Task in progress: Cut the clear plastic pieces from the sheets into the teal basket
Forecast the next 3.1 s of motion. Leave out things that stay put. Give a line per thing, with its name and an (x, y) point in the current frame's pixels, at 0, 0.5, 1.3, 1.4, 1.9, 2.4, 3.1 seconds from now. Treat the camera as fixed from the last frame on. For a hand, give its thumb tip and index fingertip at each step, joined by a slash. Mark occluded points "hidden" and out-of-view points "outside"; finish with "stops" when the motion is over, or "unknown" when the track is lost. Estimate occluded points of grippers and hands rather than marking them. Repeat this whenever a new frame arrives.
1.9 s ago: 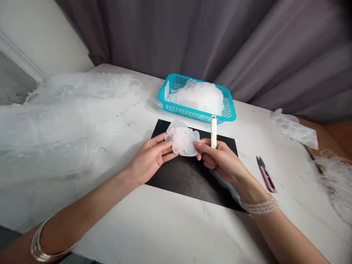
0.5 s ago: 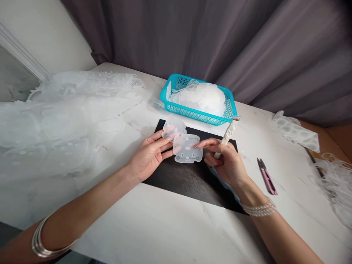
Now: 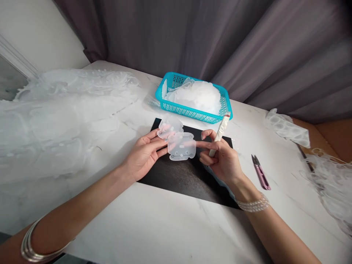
white-handled craft knife: (219, 135) (218, 134) (236, 102) (217, 116) (227, 121) (223, 122) (229, 123)
clear plastic piece: (170, 128) (170, 127) (175, 133) (177, 135) (185, 139) (185, 139) (187, 136)
left hand: (169, 140)/(171, 128) (168, 140)/(169, 127) (171, 141)/(174, 129) (172, 143)/(176, 132) (170, 139)/(181, 136) (170, 138)/(182, 136) (171, 147)/(178, 123)
right hand: (207, 147)/(206, 140) (198, 146)/(205, 139) (213, 103)/(206, 113) (201, 119)/(196, 128) (201, 134)/(201, 137) (200, 132)/(202, 136) (202, 139)/(194, 138)

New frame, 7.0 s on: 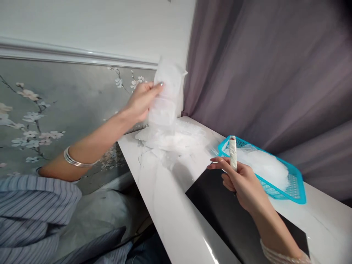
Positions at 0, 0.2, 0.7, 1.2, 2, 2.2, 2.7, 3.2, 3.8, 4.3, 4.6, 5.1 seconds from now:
white-handled craft knife: (233, 157) (245, 146) (277, 151) (350, 134) (299, 237) (335, 254) outside (335, 242) (319, 246) (298, 235) (300, 253) (262, 241)
clear molded plastic sheet: (167, 95) (191, 131) (244, 164) (263, 166) (226, 211) (225, 211) stops
left hand: (163, 85)/(164, 95) (190, 111)/(186, 121) (240, 139)/(245, 150) (223, 175)/(227, 177) (215, 172)/(214, 176) (218, 177)/(220, 178) (245, 219)/(258, 219) (246, 220)/(259, 219) (246, 220)/(259, 218) (246, 221)/(258, 219) (246, 221)/(254, 216) (245, 220)/(252, 217)
right hand: (218, 157)/(214, 162) (226, 148)/(219, 151) (256, 156)/(259, 164) (349, 148)/(337, 154) (307, 252)/(304, 256) (322, 251)/outside (318, 232)/(299, 236) (303, 213)/(293, 209) (278, 214)/(267, 213) (267, 210)/(259, 210) (267, 219)/(259, 217) (259, 217)/(254, 207)

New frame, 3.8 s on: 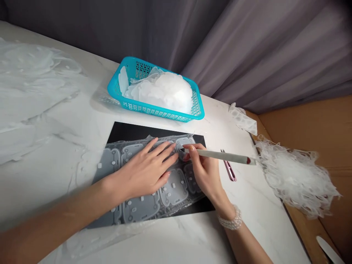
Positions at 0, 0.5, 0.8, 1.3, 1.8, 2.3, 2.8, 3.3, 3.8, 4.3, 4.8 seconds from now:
white-handled craft knife: (217, 155) (205, 154) (209, 172) (185, 177) (231, 153) (322, 190) (246, 174) (218, 164) (258, 175) (271, 169) (272, 170)
clear molded plastic sheet: (149, 182) (149, 182) (149, 182) (149, 182) (149, 182) (149, 182) (149, 182) (149, 174) (153, 180) stops
clear plastic piece: (186, 147) (186, 147) (186, 147) (186, 147) (195, 143) (219, 156) (181, 168) (173, 154) (174, 156) (181, 151) (184, 149)
left hand: (170, 170)/(179, 155) (170, 171)/(178, 156) (171, 171)/(175, 156) (170, 171)/(174, 158) (166, 168)/(178, 155) (184, 153)/(193, 163) (195, 170)/(186, 175) (186, 153)/(180, 161) (176, 141)/(188, 141) (173, 145)/(184, 143) (175, 138)/(184, 145)
right hand: (191, 147)/(184, 148) (183, 147)/(178, 149) (186, 158)/(179, 159) (179, 156)/(174, 148) (216, 144)/(208, 140) (267, 165)/(239, 153) (202, 158)/(224, 163) (210, 150)/(221, 158) (203, 156)/(225, 160) (206, 152)/(229, 156) (208, 150)/(232, 157)

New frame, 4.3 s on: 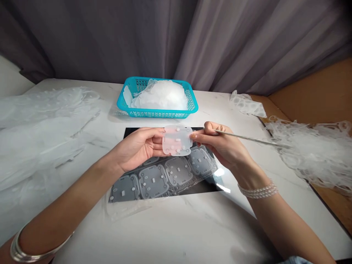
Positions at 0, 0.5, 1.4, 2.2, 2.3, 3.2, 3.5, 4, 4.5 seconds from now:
white-handled craft knife: (247, 138) (247, 138) (241, 149) (200, 78) (184, 70) (176, 143) (176, 149) (166, 168) (176, 153)
clear plastic piece: (177, 140) (179, 138) (175, 133) (172, 78) (167, 89) hidden hidden hidden hidden
left hand: (166, 134)/(176, 132) (166, 129)/(178, 135) (165, 134)/(165, 116) (161, 127)/(165, 123) (160, 129)/(165, 124) (149, 161)/(155, 150) (147, 161)/(153, 151) (146, 164)/(156, 156) (146, 163)/(159, 152)
right hand: (192, 135)/(215, 136) (193, 133)/(217, 136) (194, 135)/(213, 141) (177, 74)/(196, 78) (179, 65)/(190, 71) (156, 143)/(156, 148) (157, 150)/(158, 155) (157, 153)/(152, 148) (166, 144)/(161, 139)

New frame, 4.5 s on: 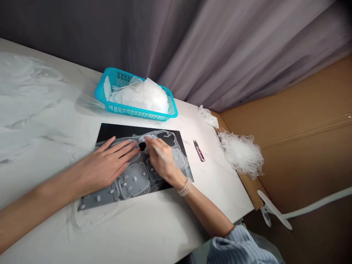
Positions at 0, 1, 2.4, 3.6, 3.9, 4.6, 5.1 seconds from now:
white-handled craft knife: (159, 153) (186, 147) (194, 151) (197, 146) (197, 149) (194, 156) (173, 83)
clear plastic piece: (150, 141) (157, 158) (148, 149) (151, 141) (150, 136) (150, 134) (150, 80)
left hand: (126, 162)/(140, 151) (159, 164)/(158, 162) (149, 141)/(156, 139) (143, 142)/(145, 140) (137, 138)/(144, 131) (141, 135)/(130, 111) (118, 141)/(124, 129)
right hand: (151, 144)/(145, 139) (166, 141)/(180, 144) (163, 142)/(180, 143) (166, 138)/(180, 140) (170, 138)/(181, 141) (168, 142)/(182, 146) (161, 78)/(173, 84)

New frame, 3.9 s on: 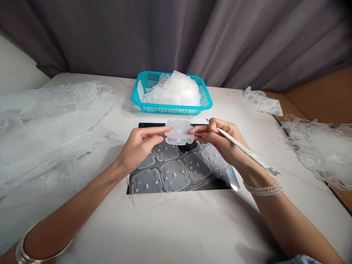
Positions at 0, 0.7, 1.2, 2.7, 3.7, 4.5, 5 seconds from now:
white-handled craft knife: (242, 147) (237, 157) (201, 66) (172, 179) (150, 187) (249, 146) (213, 142)
clear plastic piece: (179, 132) (179, 129) (175, 71) hidden hidden hidden hidden
clear plastic piece: (166, 151) (166, 151) (166, 151) (166, 151) (166, 151) (188, 140) (165, 159)
left hand: (166, 135)/(172, 127) (168, 132)/(158, 108) (150, 138)/(155, 127) (145, 164)/(148, 149) (140, 168)/(153, 156) (151, 152)/(163, 155) (173, 158)/(177, 156)
right hand: (201, 133)/(216, 136) (199, 138)/(217, 143) (186, 65)/(201, 68) (153, 162)/(149, 164) (154, 159)/(147, 151) (213, 137)/(203, 135) (180, 135)/(196, 140)

